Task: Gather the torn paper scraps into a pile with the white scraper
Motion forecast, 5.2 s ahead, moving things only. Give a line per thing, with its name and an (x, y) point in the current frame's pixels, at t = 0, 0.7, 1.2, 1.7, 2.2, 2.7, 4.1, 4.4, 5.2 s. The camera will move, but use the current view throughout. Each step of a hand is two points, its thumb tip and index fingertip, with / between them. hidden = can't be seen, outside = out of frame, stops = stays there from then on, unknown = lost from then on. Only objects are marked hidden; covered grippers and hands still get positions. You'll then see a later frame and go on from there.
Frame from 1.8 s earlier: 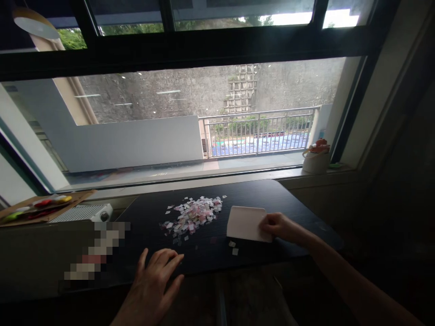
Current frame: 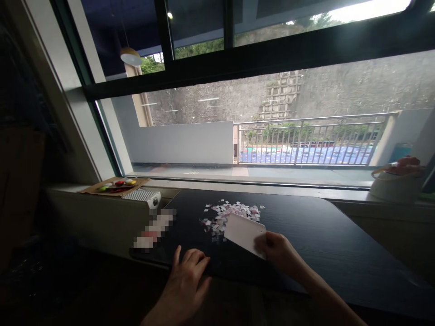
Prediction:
white plastic scraper: (245, 235) (247, 243) (248, 255) (254, 259) (241, 237) (244, 245) (261, 239) (246, 227) (228, 234)
left hand: (204, 277)/(213, 263) (199, 276)/(209, 261) (200, 278)/(209, 262) (200, 279)/(209, 263) (201, 280)/(209, 263) (196, 277)/(205, 261) (201, 232)/(206, 231) (200, 234)/(206, 232) (198, 235)/(205, 234)
right hand: (257, 242)/(255, 246) (260, 250)/(261, 253) (261, 262)/(260, 265) (268, 268)/(267, 270) (252, 244)/(253, 246) (254, 254)/(253, 254) (273, 248)/(265, 247) (256, 236)/(250, 232) (242, 239)/(237, 243)

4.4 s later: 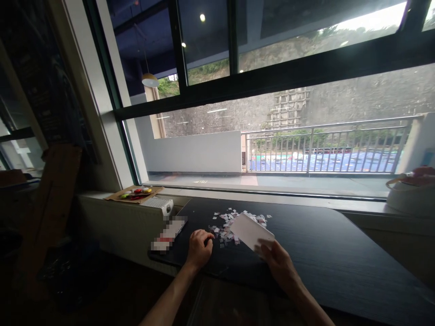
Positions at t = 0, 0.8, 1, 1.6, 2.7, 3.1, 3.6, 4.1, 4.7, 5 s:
white plastic scraper: (252, 235) (236, 241) (240, 241) (233, 243) (248, 262) (242, 263) (258, 257) (254, 267) (248, 266) (249, 269)
left hand: (209, 240)/(214, 239) (208, 241)/(214, 241) (207, 241)/(214, 241) (204, 237)/(211, 236) (200, 230)/(206, 230) stops
right hand: (261, 244)/(256, 240) (249, 246)/(244, 250) (251, 246)/(246, 249) (248, 247)/(240, 247) (260, 258)/(255, 260) (250, 258)/(245, 261) (269, 260)/(268, 258) (265, 271)/(264, 269) (262, 268)/(259, 266) (262, 271)/(260, 270)

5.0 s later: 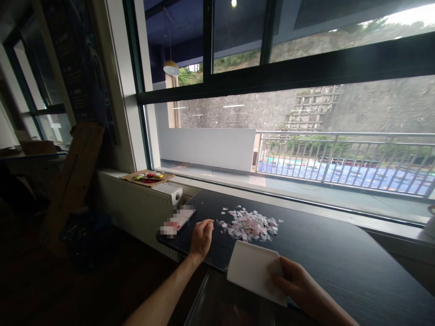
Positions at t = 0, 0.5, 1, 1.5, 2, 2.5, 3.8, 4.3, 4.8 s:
white plastic scraper: (256, 271) (248, 271) (275, 237) (281, 236) (267, 237) (289, 246) (300, 260) (330, 270) (328, 285)
right hand: (270, 276)/(267, 274) (266, 280)/(261, 284) (294, 246)/(285, 240) (302, 246)/(291, 241) (286, 245)/(277, 242) (306, 254)/(297, 252) (318, 269)/(314, 271) (354, 284)/(351, 283) (353, 302)/(342, 289)

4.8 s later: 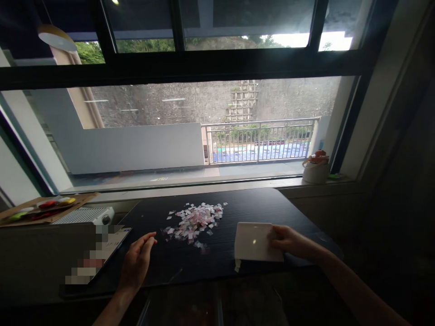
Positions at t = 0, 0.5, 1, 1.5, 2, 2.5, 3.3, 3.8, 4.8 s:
white plastic scraper: (258, 242) (262, 251) (226, 244) (229, 233) (218, 251) (212, 262) (221, 234) (221, 232) (212, 255)
right hand: (271, 246)/(265, 240) (275, 254)/(270, 247) (236, 244)/(237, 243) (237, 238)/(239, 237) (230, 253)/(228, 249) (225, 261)/(221, 256) (231, 236)/(230, 235) (229, 233)/(230, 230) (225, 257)/(221, 253)

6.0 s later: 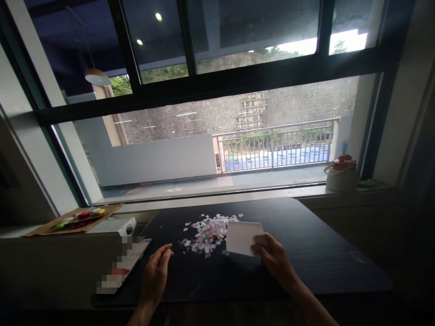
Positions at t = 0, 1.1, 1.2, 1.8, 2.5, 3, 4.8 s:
white plastic scraper: (245, 238) (242, 235) (243, 237) (247, 236) (239, 241) (233, 240) (245, 244)
right hand: (254, 242)/(254, 241) (251, 243)/(248, 242) (252, 242)/(251, 241) (257, 243)/(255, 241) (248, 248)/(247, 249) (244, 244)/(242, 245) (256, 248)/(255, 252)

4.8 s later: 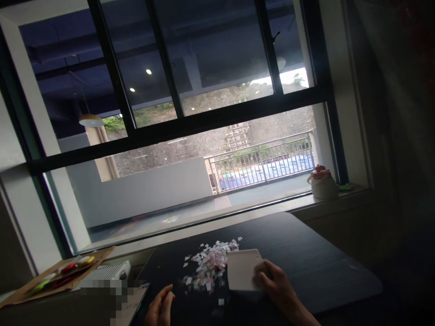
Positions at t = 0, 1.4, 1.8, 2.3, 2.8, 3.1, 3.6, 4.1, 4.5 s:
white plastic scraper: (246, 270) (237, 291) (229, 304) (237, 310) (246, 278) (250, 277) (253, 258) (266, 269) (257, 254)
right hand: (258, 272)/(257, 277) (247, 295)/(249, 296) (241, 308)/(243, 311) (250, 310)/(252, 313) (256, 284)/(259, 289) (262, 279)/(264, 283) (266, 262)/(266, 266) (278, 273)/(281, 275) (263, 256)/(264, 254)

